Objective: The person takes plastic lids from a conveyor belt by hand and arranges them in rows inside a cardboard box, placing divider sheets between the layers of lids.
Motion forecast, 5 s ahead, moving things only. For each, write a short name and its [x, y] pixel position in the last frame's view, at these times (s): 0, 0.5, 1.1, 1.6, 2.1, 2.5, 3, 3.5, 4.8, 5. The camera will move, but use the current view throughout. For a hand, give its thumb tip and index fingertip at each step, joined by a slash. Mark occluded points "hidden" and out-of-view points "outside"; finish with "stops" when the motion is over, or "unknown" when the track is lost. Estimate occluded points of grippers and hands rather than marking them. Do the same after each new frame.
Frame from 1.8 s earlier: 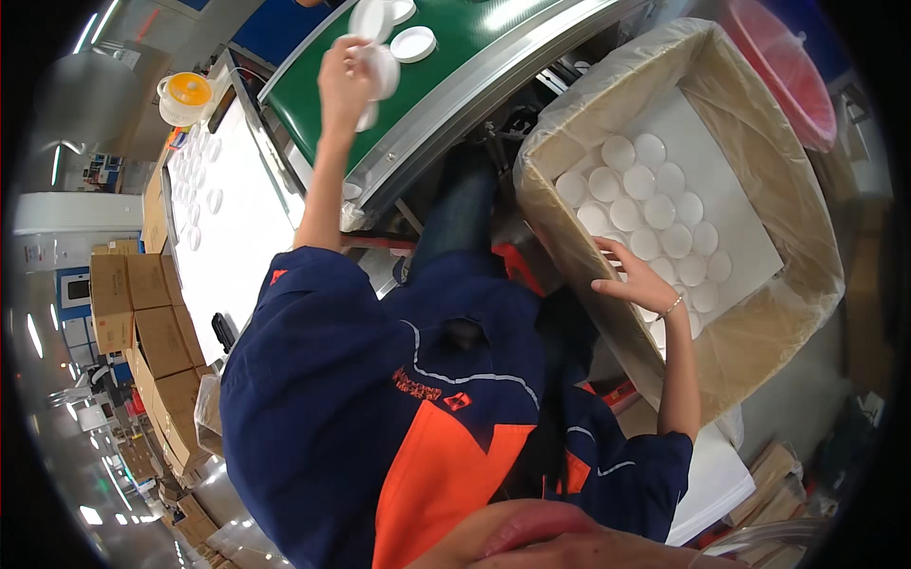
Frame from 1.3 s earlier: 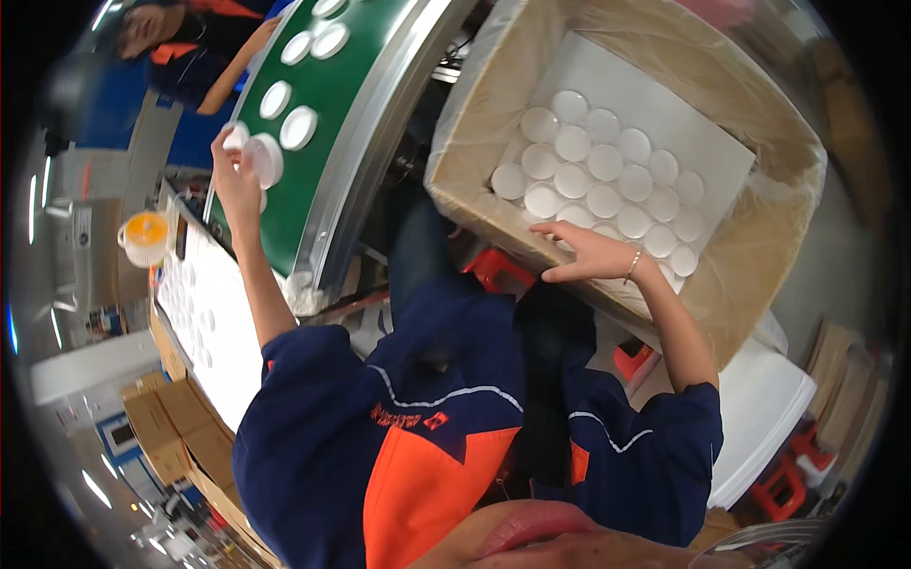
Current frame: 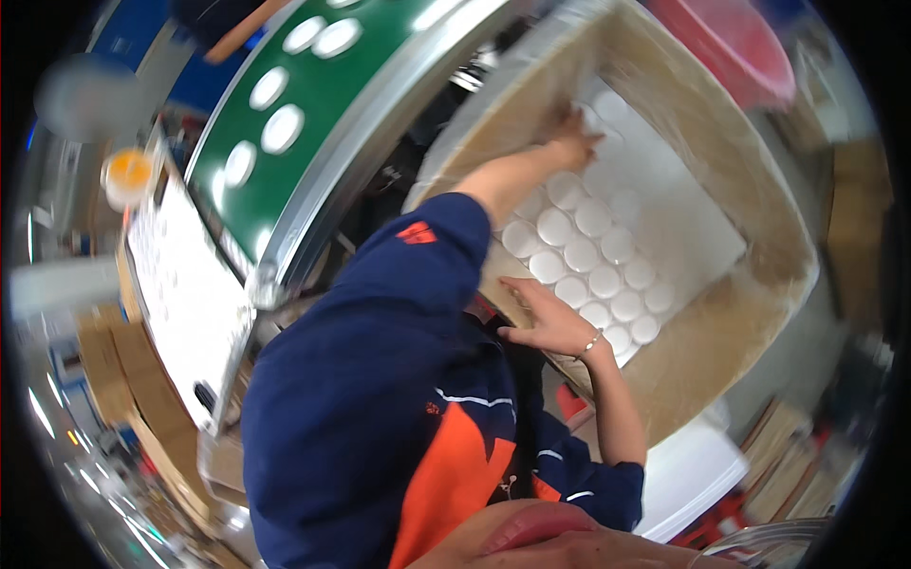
single white plastic lid: [239, 164] [239, 164] [231, 163] [198, 223] [170, 279] [188, 280] hidden hidden [190, 295] [188, 296]
bunch of four white plastic lids: hidden [294, 83] [294, 83] [294, 83] [294, 83] [294, 83] [294, 83] [294, 83] [283, 107] [291, 96]
left hand: [592, 158]/[602, 133] [471, 177]/[489, 143] [191, 178]/[221, 156] [159, 241]/[195, 197] [152, 275]/[183, 241] [178, 262]/[205, 246] [203, 272]/[194, 272] [191, 279]/[186, 286] [192, 299]/[183, 293] [187, 308]/[181, 302]
right hand: [507, 336]/[506, 282] [521, 327]/[525, 272] [517, 317]/[524, 261] [513, 319]/[520, 262] [516, 318]/[522, 260] [513, 315]/[521, 259] [518, 314]/[521, 262] [524, 311]/[528, 261] [273, 126]/[267, 120] [282, 109]/[277, 101]

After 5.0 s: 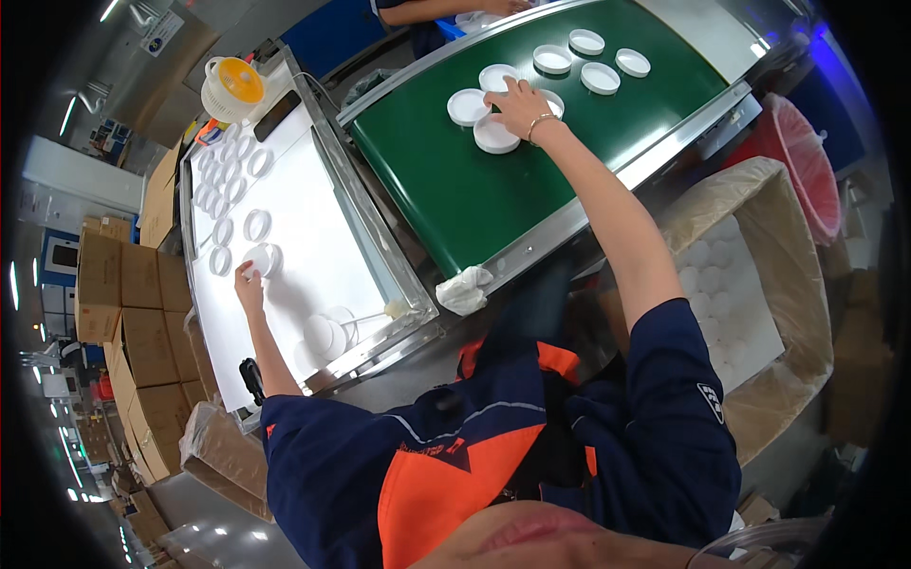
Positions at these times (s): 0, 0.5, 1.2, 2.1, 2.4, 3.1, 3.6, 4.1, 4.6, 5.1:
bunch of four white plastic lids: [503, 107] [505, 120] [631, 176] [651, 213] [660, 226] [760, 297] [748, 286] [738, 281] [730, 276] [734, 263]
left hand: [259, 273]/[252, 263] [297, 267]/[292, 254] [301, 235]/[292, 219] [312, 232]/[303, 215] [330, 219]/[324, 198] [356, 199]/[356, 195] [354, 201]/[353, 199] [350, 204]/[348, 201] [354, 206]/[353, 205] [373, 205]/[375, 203]
right hand: [496, 115]/[492, 104] [505, 127]/[492, 114] [660, 207]/[636, 161] [693, 263]/[670, 218] [699, 267]/[688, 215] [757, 316]/[760, 295] [740, 301]/[748, 279] [731, 294]/[738, 275] [724, 272]/[735, 262] [705, 259]/[718, 240]

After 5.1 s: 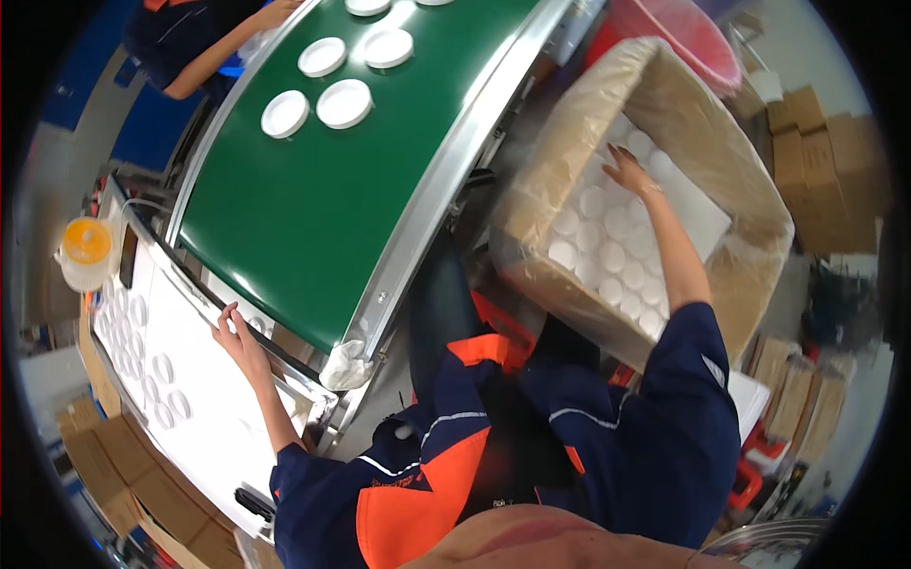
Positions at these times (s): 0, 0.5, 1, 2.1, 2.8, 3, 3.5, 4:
bunch of four white plastic lids: [336, 83] [336, 83] [336, 83] [319, 107] [308, 128] [311, 129] [298, 143] [598, 230]
left hand: [233, 313]/[237, 305] [241, 320]/[242, 316] [249, 299]/[247, 292] [253, 309]/[243, 303] [252, 303]/[241, 297] [258, 304]/[246, 298] [259, 305]/[246, 299] [234, 301]/[227, 294]
right hand: [604, 168]/[610, 143] [568, 166]/[584, 145] [598, 154]/[605, 137] [332, 116]/[308, 84] [318, 120]/[282, 135] [327, 118]/[302, 130] [324, 133]/[294, 139] [639, 274]/[618, 204]

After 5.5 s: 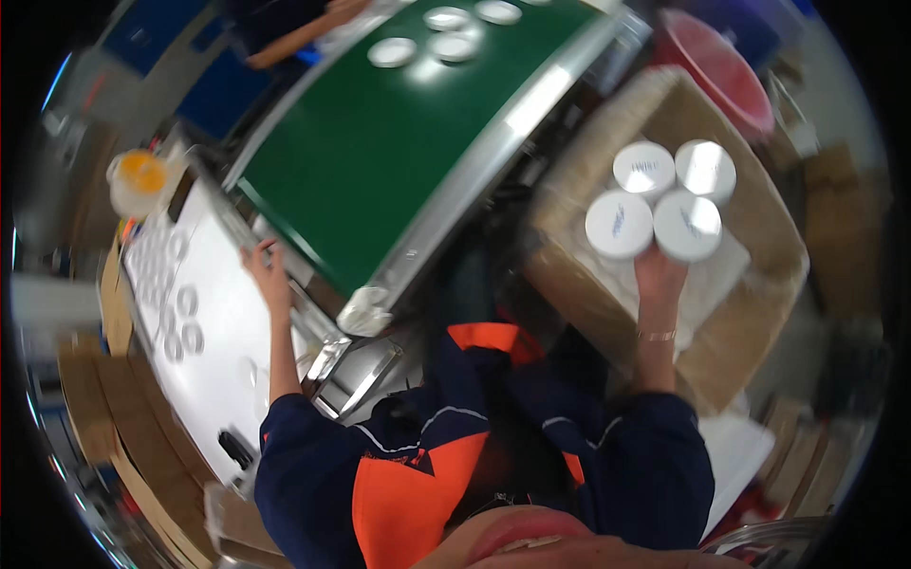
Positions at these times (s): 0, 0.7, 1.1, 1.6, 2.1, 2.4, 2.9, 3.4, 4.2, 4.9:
bunch of four white plastic lids: [662, 199] [732, 252] [721, 239] [705, 236] stops
pair of white plastic lids: hidden hidden [449, 56] [449, 56] [449, 56] [449, 56] [449, 56] [449, 56] [451, 74] [592, 164]
left hand: [275, 249]/[272, 241] [257, 250]/[255, 250] [249, 256]/[248, 254] [252, 256]/[251, 254] [254, 257]/[254, 254] [254, 256]/[253, 252] [253, 256]/[253, 249] [272, 258]/[267, 249] [286, 245]/[277, 235] [276, 251]/[270, 241]
right hand: [681, 229]/[674, 203] [724, 267]/[726, 245] [712, 252]/[716, 232] [703, 246]/[705, 232] [705, 278]/[709, 266] [704, 294]/[709, 284] [694, 290]/[696, 292] [656, 147]/[663, 118] [447, 84]/[441, 76] [643, 181]/[612, 139]

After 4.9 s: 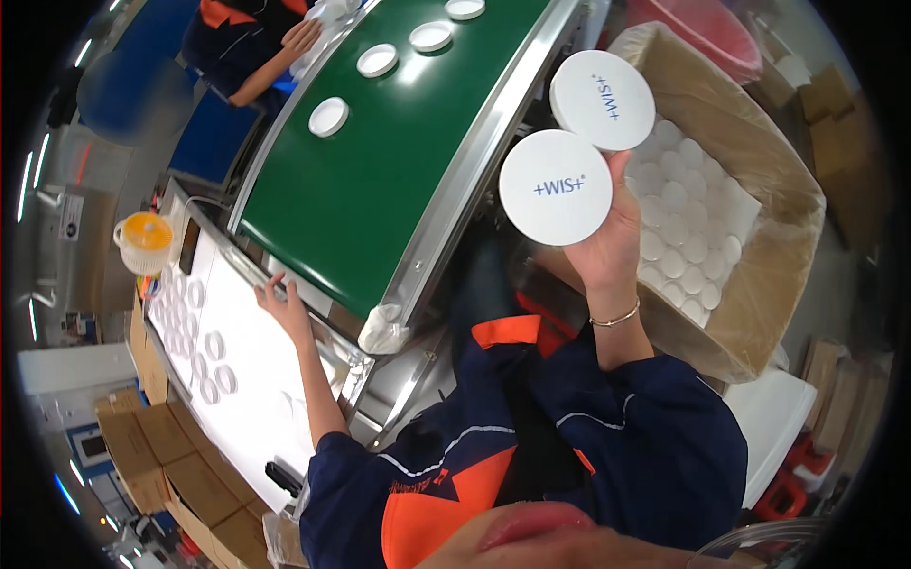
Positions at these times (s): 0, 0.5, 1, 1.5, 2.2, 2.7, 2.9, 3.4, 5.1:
pair of white plastic lids: [578, 145] [558, 139] [691, 164] [748, 213] [738, 222] hidden hidden hidden [742, 218]
white divider sheet: [770, 421] [770, 421] [770, 421] [770, 421] [770, 421] hidden hidden hidden [750, 422]
left hand: [290, 283]/[282, 274] [291, 283]/[282, 275] [283, 287]/[278, 281] [270, 292]/[268, 289] [268, 296]/[265, 289] [282, 301]/[271, 293] [288, 295]/[279, 288] [285, 298]/[275, 290] [382, 125]/[346, 115]
right hand: [632, 155]/[592, 117] [610, 149]/[574, 114] [706, 167]/[700, 162] [744, 215]/[743, 217] [734, 219]/[736, 221] [728, 223]/[736, 206] [733, 232]/[737, 212] [726, 226]/[735, 202] [742, 424]/[760, 428]

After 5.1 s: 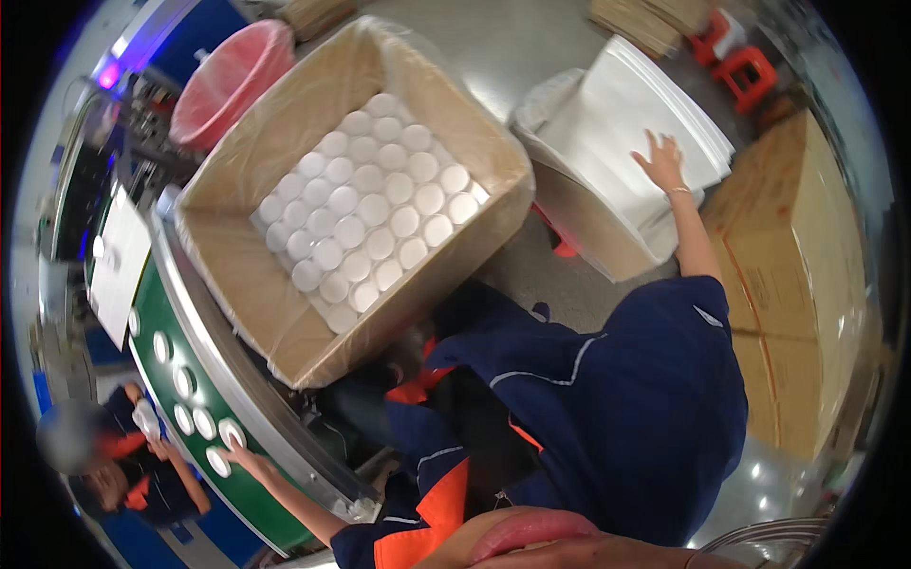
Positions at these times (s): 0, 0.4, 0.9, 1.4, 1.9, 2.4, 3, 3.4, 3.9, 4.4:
white divider sheet: [638, 142] [641, 143] [605, 149] [596, 129] [405, 102] [315, 149] [373, 183] [386, 189] [373, 200] [381, 198]
left hand: [229, 432]/[218, 446] [241, 449]/[223, 460] [272, 441]/[241, 463] [276, 425]/[242, 439] [322, 275]/[294, 244] [248, 221]/[224, 226] [300, 248]/[294, 236] [309, 235]/[302, 240] [386, 297]/[350, 250] [385, 286]/[345, 250]
right hand: [635, 155]/[650, 130] [643, 143]/[665, 124] [629, 127]/[636, 112] [660, 147]/[665, 140] [464, 115]/[422, 95] [450, 42]/[440, 37] [461, 131]/[460, 117] [472, 148]/[467, 125] [438, 214]/[405, 168] [403, 140]/[393, 98]

